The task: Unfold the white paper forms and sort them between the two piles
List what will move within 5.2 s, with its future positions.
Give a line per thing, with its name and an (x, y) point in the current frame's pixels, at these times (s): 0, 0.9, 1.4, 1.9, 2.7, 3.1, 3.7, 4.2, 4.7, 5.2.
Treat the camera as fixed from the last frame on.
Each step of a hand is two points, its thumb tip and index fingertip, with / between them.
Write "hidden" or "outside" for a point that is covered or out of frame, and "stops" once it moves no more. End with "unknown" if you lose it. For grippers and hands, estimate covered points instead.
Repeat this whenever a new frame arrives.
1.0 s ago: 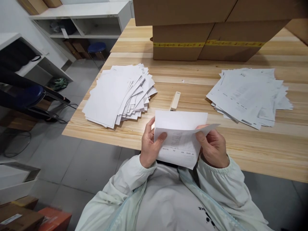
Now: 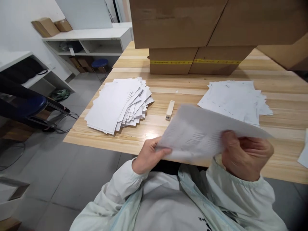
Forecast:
white paper form: (205, 133) (179, 144) (179, 142) (176, 145) (226, 99) stops
white paper form: (107, 107) (107, 107) (107, 107) (107, 107) (107, 107) (107, 107) (99, 103) (112, 107) (116, 106) (118, 106)
left hand: (173, 148)/(173, 146) (165, 130)/(163, 126) (166, 126)/(165, 122) (166, 126)/(165, 121) (154, 133)/(154, 128) (122, 111)/(119, 106) (125, 98)/(117, 93) (123, 98)/(123, 91) (127, 95)/(122, 89) (125, 98)/(123, 86)

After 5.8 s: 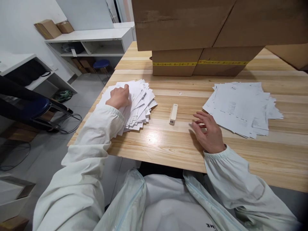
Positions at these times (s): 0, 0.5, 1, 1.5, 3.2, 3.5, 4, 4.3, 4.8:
white paper form: (122, 110) (111, 106) (174, 151) (182, 145) hidden (188, 145) (182, 143) (182, 143) (225, 112)
left hand: (128, 103)/(127, 90) (111, 96)/(110, 89) (161, 127)/(151, 119) (163, 117)/(158, 127) (159, 118)/(153, 130) (159, 119)/(154, 131) (161, 120)/(158, 130) (162, 121)/(159, 130) (177, 137)/(171, 129)
right hand: (193, 123)/(192, 116) (194, 123)/(194, 115) (207, 123)/(189, 116) (199, 129)/(196, 127) unknown

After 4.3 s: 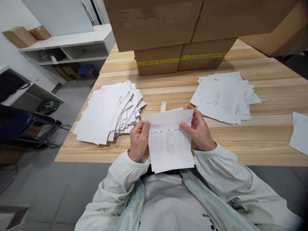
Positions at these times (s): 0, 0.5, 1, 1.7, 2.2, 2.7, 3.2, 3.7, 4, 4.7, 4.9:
white paper form: (170, 141) (199, 102) (190, 129) (184, 129) (196, 126) (165, 138) (175, 149) (175, 146) (173, 151) (162, 148) (187, 126)
left hand: (150, 121)/(149, 131) (166, 135)/(160, 128) (147, 133)/(145, 131) (157, 130)/(155, 128) (154, 126)/(148, 123) (158, 138)/(153, 131) (162, 142)/(155, 130) (162, 136)/(162, 132) (162, 135)/(162, 132) (144, 147)/(147, 147) (158, 138)/(162, 135)
right hand: (179, 124)/(183, 111) (200, 117)/(196, 115) (214, 131)/(220, 126) (197, 135)/(201, 130) (206, 130)/(209, 122) (198, 154)/(189, 137) (183, 132)/(186, 126) (185, 111)/(183, 107) (157, 97)/(155, 100) (191, 132)/(181, 127) (195, 129)/(192, 128)

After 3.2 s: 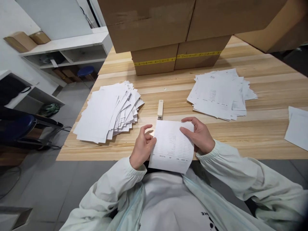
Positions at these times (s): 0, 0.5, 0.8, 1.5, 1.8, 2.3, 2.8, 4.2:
white paper form: (173, 146) (172, 143) (171, 147) (158, 145) (182, 123) (220, 94) stops
white paper form: (96, 115) (96, 115) (96, 115) (96, 115) (96, 115) (96, 115) (91, 114) (101, 102)
left hand: (159, 139)/(153, 128) (159, 133)/(160, 130) (159, 133)/(159, 130) (141, 143)/(144, 143) (154, 134)/(158, 131) (109, 111)/(108, 107) (116, 105)/(107, 100) (107, 108)/(109, 110)
right hand: (179, 129)/(182, 123) (181, 108)/(180, 105) (153, 96)/(153, 99) (186, 128)/(177, 124) (190, 125)/(188, 125) (233, 97)/(250, 83) (196, 103)/(196, 96) (186, 107)/(183, 105)

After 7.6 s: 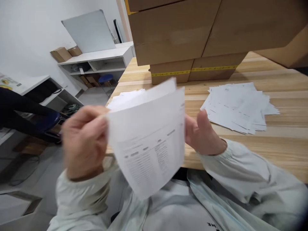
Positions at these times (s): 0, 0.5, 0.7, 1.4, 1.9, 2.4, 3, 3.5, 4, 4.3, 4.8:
white paper form: (149, 141) (187, 137) (186, 137) (191, 138) (171, 143) (182, 145) (207, 118) (194, 141) (191, 136) (196, 139) (196, 142)
left hand: (110, 120)/(110, 123) (174, 125)/(173, 126) (178, 130)/(175, 134) (166, 126)/(160, 118) (162, 134)/(149, 121) (167, 138)/(159, 127) (178, 147)/(174, 137) (170, 139)/(168, 137) (170, 136)/(165, 134) (174, 139)/(169, 136) (162, 137)/(157, 136)
right hand: (196, 108)/(164, 115) (199, 127)/(204, 113) (201, 128)/(203, 119) (214, 123)/(211, 123) (235, 120)/(229, 121) (211, 123)/(203, 125) (227, 122)/(245, 117) (211, 143)/(211, 138) (204, 143)/(207, 137) (204, 144)/(209, 138) (209, 147)/(211, 143)

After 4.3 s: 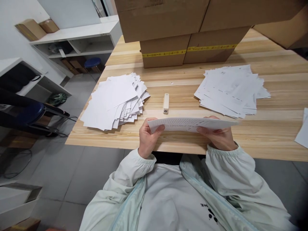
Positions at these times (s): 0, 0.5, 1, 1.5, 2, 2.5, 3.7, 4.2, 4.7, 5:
white paper form: (188, 124) (187, 127) (179, 157) (182, 141) (179, 137) (177, 141) (225, 87) stops
white paper form: (106, 101) (106, 101) (106, 101) (106, 101) (106, 101) (106, 101) (103, 98) (104, 96) (107, 90) (98, 96)
left hand: (165, 125)/(159, 123) (151, 124)/(147, 123) (170, 141)/(168, 132) (166, 132)/(167, 127) (165, 128)/(167, 123) (165, 127)/(167, 123) (130, 99)/(122, 92) (121, 95)/(118, 86) (104, 95)/(107, 83) (116, 93)/(114, 94)
right hand: (195, 129)/(200, 123) (199, 131)/(202, 128) (211, 132)/(199, 123) (186, 117)/(188, 112) (173, 89)/(170, 90) (154, 93)/(152, 93) unknown

